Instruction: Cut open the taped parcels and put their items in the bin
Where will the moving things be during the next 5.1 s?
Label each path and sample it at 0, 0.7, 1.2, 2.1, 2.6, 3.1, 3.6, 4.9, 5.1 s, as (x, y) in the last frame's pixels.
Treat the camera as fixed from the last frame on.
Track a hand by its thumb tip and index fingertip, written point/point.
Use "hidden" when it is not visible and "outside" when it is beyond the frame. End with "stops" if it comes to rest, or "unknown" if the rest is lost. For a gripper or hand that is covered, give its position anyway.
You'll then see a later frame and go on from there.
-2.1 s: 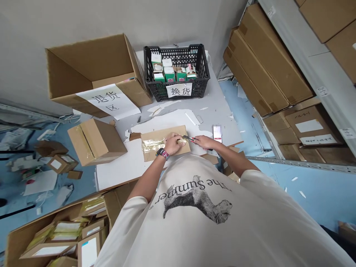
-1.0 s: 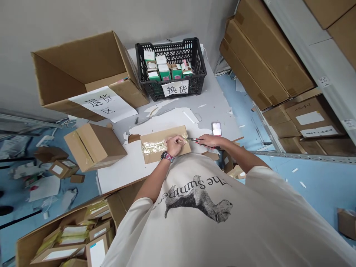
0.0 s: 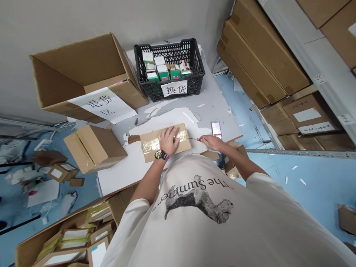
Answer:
red and black utility knife: (200, 140) (193, 139) (195, 137) (200, 125) (170, 140) (140, 157) (145, 157) (132, 166) (124, 165)
left hand: (179, 138)/(177, 128) (178, 135)/(178, 127) (179, 134)/(179, 126) (180, 136)/(179, 128) (170, 142)/(171, 137) (140, 157)/(142, 156) (144, 157)/(148, 156) (127, 168)/(134, 161) (125, 168)/(125, 161)
right hand: (202, 139)/(201, 142) (194, 142)/(193, 137) (196, 140)/(196, 135) (201, 127)/(201, 124) (165, 138)/(170, 135) (164, 155)/(162, 148) (154, 159)/(159, 150) (158, 147)/(156, 147) (160, 150)/(154, 141)

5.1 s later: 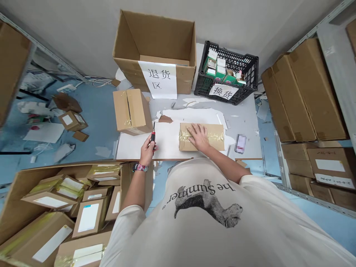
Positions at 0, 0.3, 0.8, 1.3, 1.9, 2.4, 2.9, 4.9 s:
red and black utility knife: (153, 137) (166, 143) (170, 141) (171, 138) (167, 135) (171, 130) (165, 138) (168, 138)
left hand: (155, 140)/(153, 134) (167, 148)/(168, 139) (169, 144)/(172, 138) (167, 142)/(171, 136) (165, 138)/(169, 131) (168, 134)/(170, 127) (165, 142)/(163, 137) (177, 136)/(179, 137)
right hand: (189, 138)/(186, 128) (189, 135)/(185, 125) (189, 134)/(185, 125) (188, 133)/(185, 124) (188, 131)/(185, 123) (190, 133)/(185, 124) (191, 137)/(190, 128) (217, 147)/(213, 141)

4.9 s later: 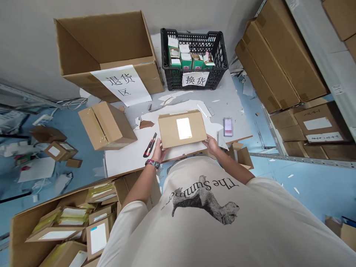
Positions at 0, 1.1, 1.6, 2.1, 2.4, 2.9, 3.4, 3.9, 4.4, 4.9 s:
taped cardboard parcel: (182, 128) (185, 121) (185, 124) (188, 132) (187, 131) (188, 133) (189, 137) (190, 137) (190, 136) (190, 134)
magenta book: hidden hidden hidden hidden hidden hidden (192, 142) (192, 142) (190, 139) (188, 136)
translucent white packing sheet: hidden hidden hidden (187, 124) (187, 124) (187, 124) (189, 136) (191, 137) hidden hidden
left hand: (161, 138)/(165, 138) (176, 140)/(167, 127) unknown
right hand: (204, 138)/(201, 133) (202, 135)/(203, 123) (199, 139)/(201, 129) (213, 130)/(211, 127) (195, 125)/(193, 127) (199, 142)/(192, 140) (199, 137)/(196, 139) (208, 135)/(208, 135) (208, 133)/(204, 129) (198, 142)/(196, 141)

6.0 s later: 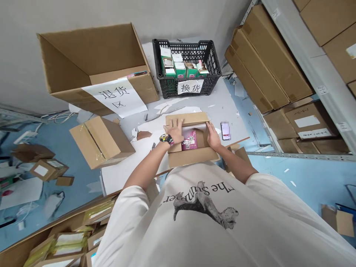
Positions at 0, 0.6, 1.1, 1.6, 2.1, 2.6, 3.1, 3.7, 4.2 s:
magenta book: (187, 141) (187, 141) (187, 141) (185, 142) (184, 143) (202, 131) (213, 126) (197, 125) (188, 131)
translucent white packing sheet: (192, 129) (192, 129) (192, 129) (192, 129) (189, 130) (187, 122) (181, 139) stops
left hand: (183, 137)/(183, 118) (165, 146)/(175, 130) (165, 147)/(177, 129) (167, 148)/(176, 129) (166, 147)/(177, 129) (166, 141)/(176, 126) (181, 131)/(182, 123) (183, 135)/(179, 132) (164, 133)/(168, 128)
right hand: (210, 136)/(207, 122) (208, 134)/(207, 121) (203, 153)/(199, 143) unknown

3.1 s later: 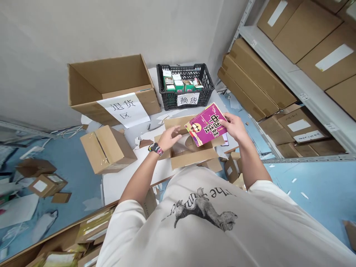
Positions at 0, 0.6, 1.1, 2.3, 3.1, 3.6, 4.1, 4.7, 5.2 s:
magenta book: (207, 125) (193, 125) (185, 130) (188, 124) (183, 130) (129, 81) (139, 85) (144, 90) (144, 90)
left hand: (180, 135)/(181, 128) (182, 136)/(178, 136) (165, 137)/(169, 133) (171, 136)/(169, 131) (169, 141)/(171, 135) (119, 89)/(121, 91) (132, 84)/(131, 84) (156, 126)/(158, 124) (168, 151)/(163, 144)
right hand: (217, 121)/(217, 119) (206, 108)/(206, 110) (203, 121)/(206, 120) (207, 117)/(207, 115) (195, 118)/(196, 118) (189, 118)/(189, 117) (205, 125)/(205, 125) (201, 126)/(200, 124) (212, 136)/(214, 129)

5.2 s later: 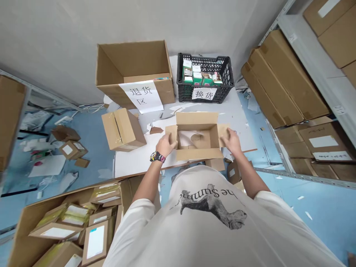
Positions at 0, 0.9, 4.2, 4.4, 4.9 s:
taped cardboard parcel: (197, 139) (194, 141) (270, 215) (254, 205) (244, 173)
translucent white packing sheet: (190, 139) (189, 140) (285, 220) (276, 219) hidden
left hand: (175, 142)/(171, 134) (174, 143)/(174, 143) unknown
right hand: (221, 136)/(224, 128) (215, 139)/(214, 135) outside outside (268, 195)/(265, 187)

